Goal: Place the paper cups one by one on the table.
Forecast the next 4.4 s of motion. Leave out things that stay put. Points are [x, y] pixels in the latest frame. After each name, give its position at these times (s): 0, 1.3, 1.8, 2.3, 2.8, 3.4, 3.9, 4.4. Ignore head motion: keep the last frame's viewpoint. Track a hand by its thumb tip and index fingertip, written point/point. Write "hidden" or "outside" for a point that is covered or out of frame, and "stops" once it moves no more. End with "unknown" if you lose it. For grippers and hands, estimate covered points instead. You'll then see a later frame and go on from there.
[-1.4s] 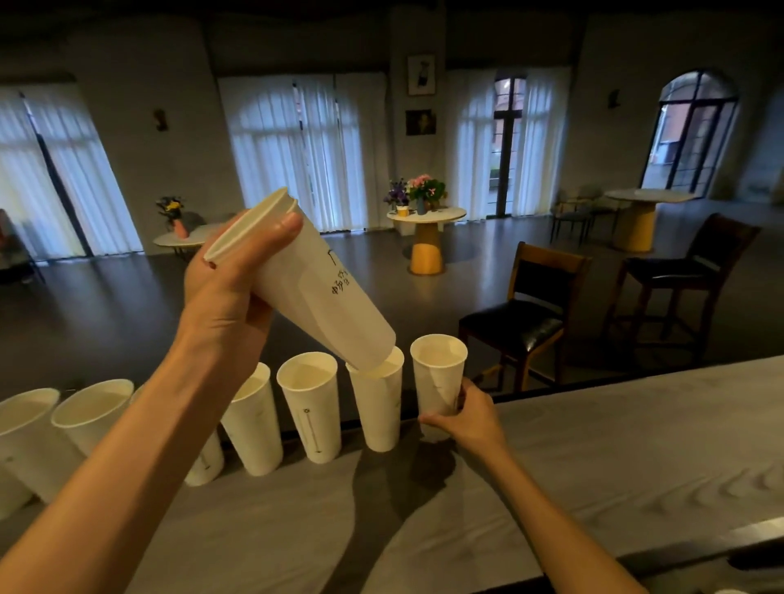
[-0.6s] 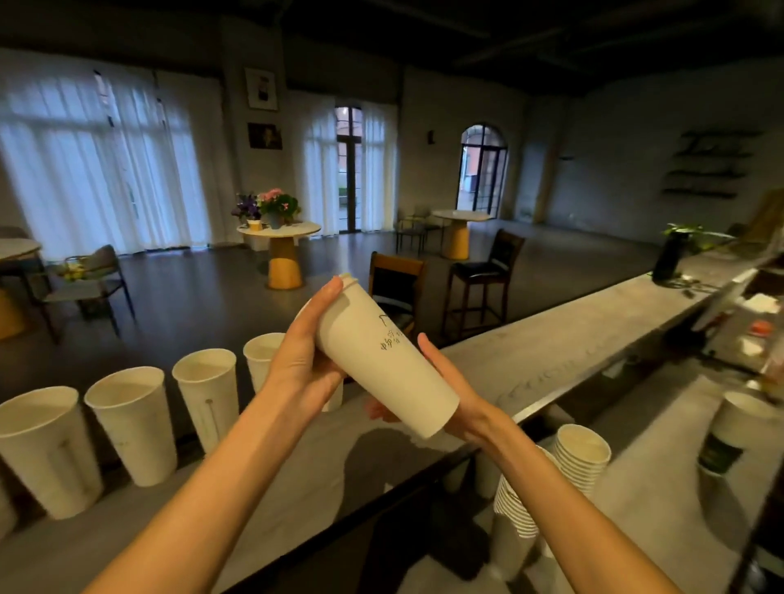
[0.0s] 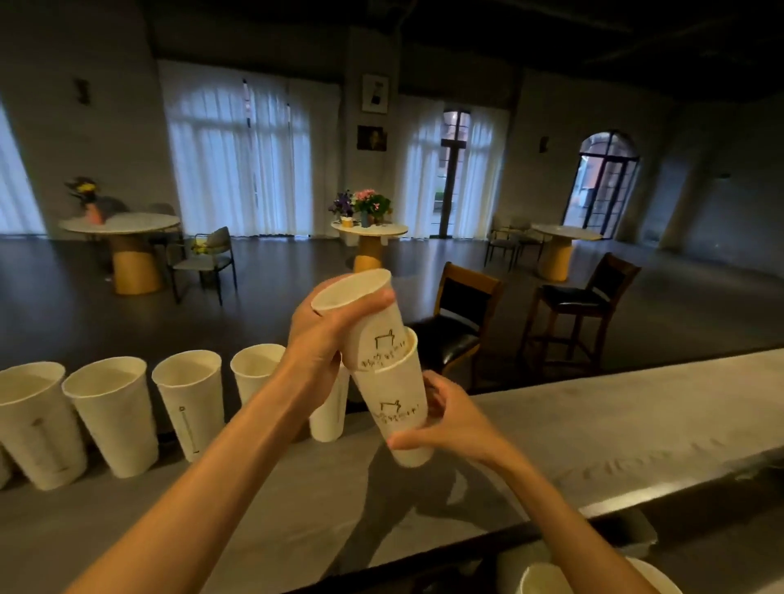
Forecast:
white paper cup with black logo: [397, 402] [381, 386] stops
white paper cup with black logo: [365, 325] [438, 310] [451, 362] [431, 375] stops
white paper cup with green lettering: outside outside outside outside outside outside [469, 539] [174, 469]
left hand: [393, 292]/[366, 272] [445, 274]/[413, 259] [461, 302]/[426, 274] [405, 307]/[392, 293] [445, 348]/[444, 340] outside/[588, 551] outside/[489, 504] outside/[105, 450]
right hand: [392, 440]/[403, 382] [462, 407]/[450, 346] [437, 404]/[443, 364] [421, 418]/[428, 382] [445, 424]/[455, 393] [557, 518]/[561, 492] outside/[518, 532] outside/[285, 576]

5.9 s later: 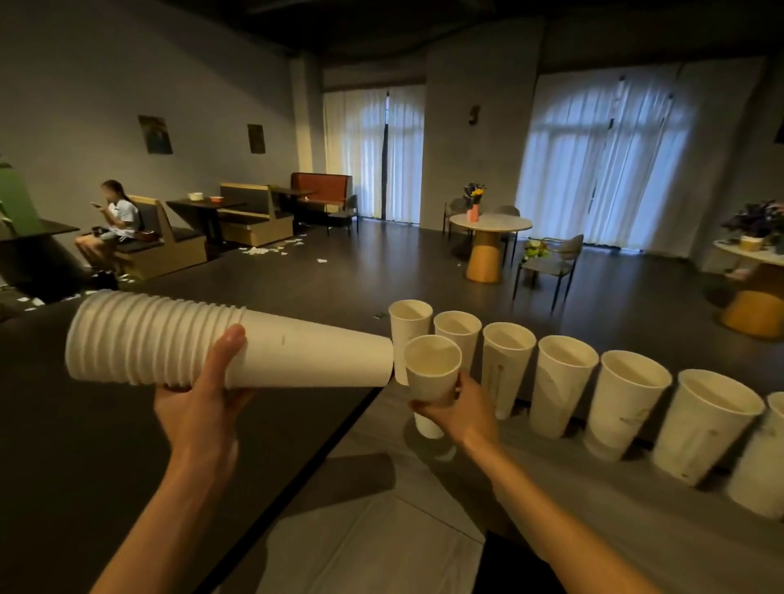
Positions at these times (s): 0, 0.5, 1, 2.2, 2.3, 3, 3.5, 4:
white paper cup: [432, 383] [386, 354] [391, 368] stops
white paper cup with green lettering: [312, 353] [323, 383] [394, 405] [439, 379] [438, 369] [430, 419] stops
white paper cup: hidden hidden hidden [370, 361] [388, 375] [510, 445] [503, 415] [502, 400]
white paper cup: hidden hidden hidden hidden hidden hidden [414, 353] [485, 426]
white paper cup with green lettering: [98, 337] [158, 333] [267, 315] [234, 281] [261, 281] [427, 297] [293, 267] [389, 287]
left hand: [233, 337]/[188, 338] [255, 357]/[223, 342] [343, 357]/[318, 340] [329, 336]/[294, 303] [353, 346]/[321, 310] [495, 381]/[456, 335] [391, 313]/[341, 292] [465, 357]/[430, 327]
right hand: [405, 406]/[437, 370] [367, 374]/[393, 351] [402, 391]/[397, 408] [414, 411]/[448, 371] [415, 402]/[448, 368] [502, 467]/[492, 420] [476, 443]/[506, 397] [507, 446]/[515, 449]

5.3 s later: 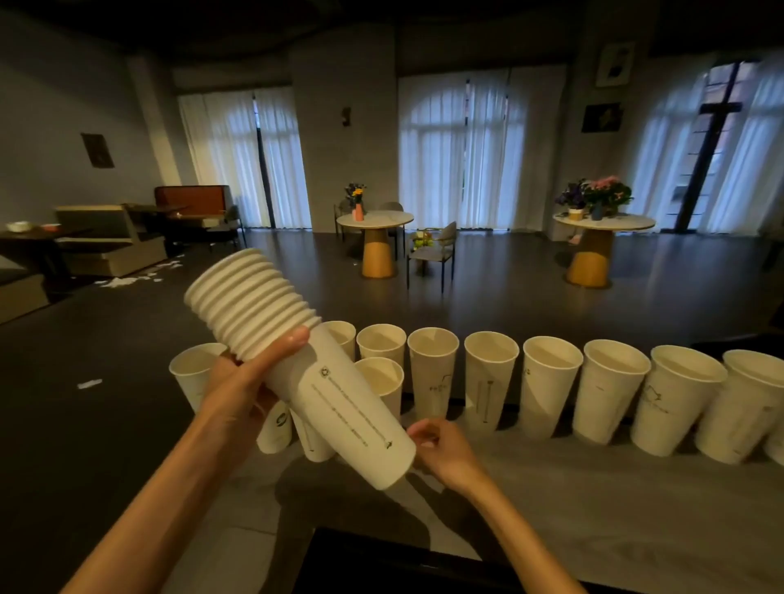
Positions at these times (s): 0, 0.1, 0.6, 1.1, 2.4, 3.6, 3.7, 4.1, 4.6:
white paper cup: [347, 410] [379, 427] [410, 433] [429, 419] [442, 421] stops
white paper cup: hidden hidden hidden [312, 384] [523, 427] [505, 418] stops
white paper cup: hidden hidden hidden hidden [531, 335] [612, 446] [594, 439] [578, 433] [573, 433]
white paper cup: hidden hidden hidden hidden hidden [613, 357] [598, 341] [611, 390] [711, 467]
white paper cup with green lettering: [225, 282] [273, 289] [335, 287] [191, 285] [422, 223] [520, 260] [494, 252] [506, 276] [627, 303]
left hand: [310, 353]/[288, 321] [345, 358]/[323, 327] [406, 359]/[368, 325] [274, 334]/[264, 298] [519, 262]/[460, 250] [615, 303]/[523, 274] [581, 285]/[502, 260] [603, 318]/[503, 283] [705, 356]/[648, 326]
right hand: [397, 441]/[402, 432] [409, 417]/[395, 434] [402, 468]/[419, 395] [402, 453]/[438, 404] [502, 470]/[514, 424] [594, 479]/[599, 413] [576, 473]/[581, 419] [567, 462]/[571, 419] [734, 454]/[643, 442]

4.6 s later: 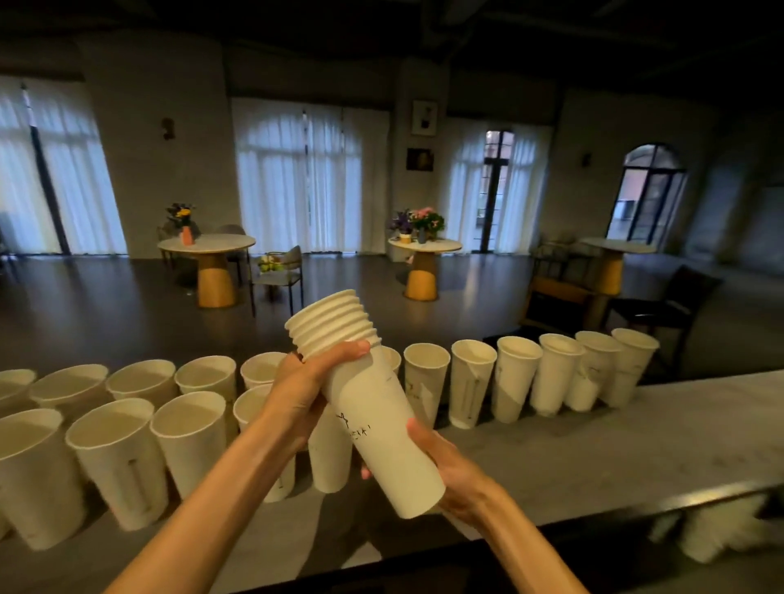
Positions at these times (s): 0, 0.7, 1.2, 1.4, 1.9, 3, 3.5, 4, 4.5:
white paper cup: [387, 438] [395, 434] [398, 426] stops
white paper cup with black logo: hidden [292, 355] [447, 406] [493, 414] [464, 428] [450, 417] stops
white paper cup with green lettering: hidden hidden hidden hidden [469, 331] [546, 399] [514, 413] stops
white paper cup with green lettering: hidden hidden hidden hidden hidden hidden [490, 331] [573, 366] [578, 388]
white paper cup with green lettering: [323, 315] [207, 271] [398, 299] [447, 308] [408, 267] [507, 319] [481, 264] [577, 291] [604, 313]
left hand: [369, 351]/[350, 332] [257, 293]/[252, 280] [448, 337]/[411, 311] [494, 339]/[455, 323] [463, 287]/[412, 271] [554, 336]/[497, 319] [526, 274]/[475, 262] [614, 311]/[570, 293] [652, 338]/[597, 312]
right hand: [395, 424]/[368, 429] [372, 472]/[399, 429] [442, 446]/[431, 448] [510, 394]/[457, 410] [461, 459]/[458, 410] [531, 423]/[513, 398] [495, 445]/[502, 402] [591, 406]/[573, 388] [625, 413]/[593, 390]

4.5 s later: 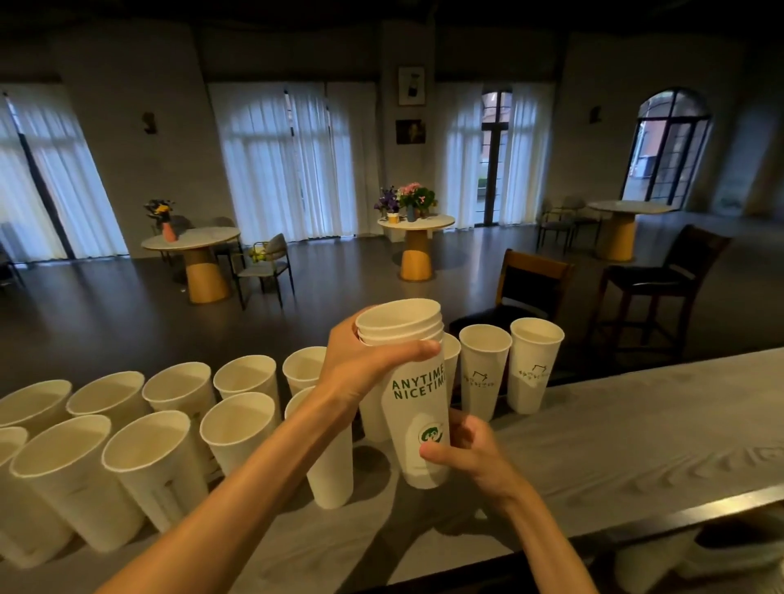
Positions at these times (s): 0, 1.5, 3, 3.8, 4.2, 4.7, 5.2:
white paper cup with green lettering: [416, 410] [388, 423] stops
white paper cup: hidden [465, 458] [466, 421] [465, 432] stops
white paper cup with black logo: hidden hidden [447, 292] [585, 380] [596, 397] [570, 397] [563, 398]
white paper cup with green lettering: [398, 318] [427, 333] [368, 242] [563, 326] [532, 301] [517, 420] [513, 418]
left hand: [443, 355]/[408, 314] [445, 355]/[441, 333] [425, 216]/[399, 223] [629, 319]/[564, 312] [579, 259]/[516, 236] [568, 402]/[527, 345] [568, 399]/[525, 345]
right hand: [425, 459]/[420, 416] [459, 438]/[439, 430] [448, 463]/[464, 407] [570, 435]/[577, 388] [576, 437]/[598, 401] [562, 437]/[579, 396] [563, 447]/[568, 400]

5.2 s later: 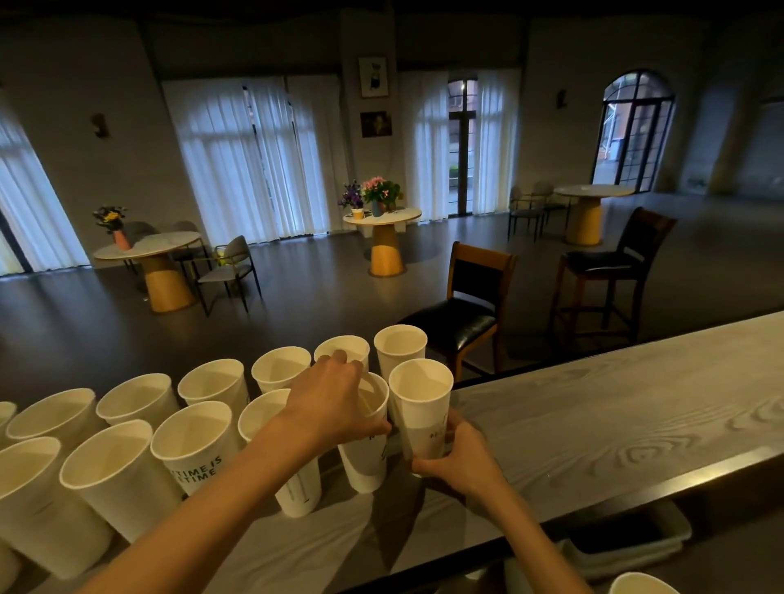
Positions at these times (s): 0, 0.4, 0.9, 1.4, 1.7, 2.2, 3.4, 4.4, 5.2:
stack of white paper cups: [643, 585] [643, 585] [643, 585] [643, 585] [643, 585] [643, 585] [545, 593] outside hidden
left hand: [396, 420]/[368, 360] [398, 425]/[365, 367] [394, 425]/[359, 370] [394, 431]/[360, 374] [393, 437]/[361, 371] [637, 505]/[601, 413] outside/[480, 483] outside unknown
right hand: [412, 468]/[429, 413] [413, 472]/[444, 402] [436, 489]/[466, 408] [443, 491]/[471, 409] [444, 489]/[471, 407] [587, 497]/[610, 431] outside outside unknown

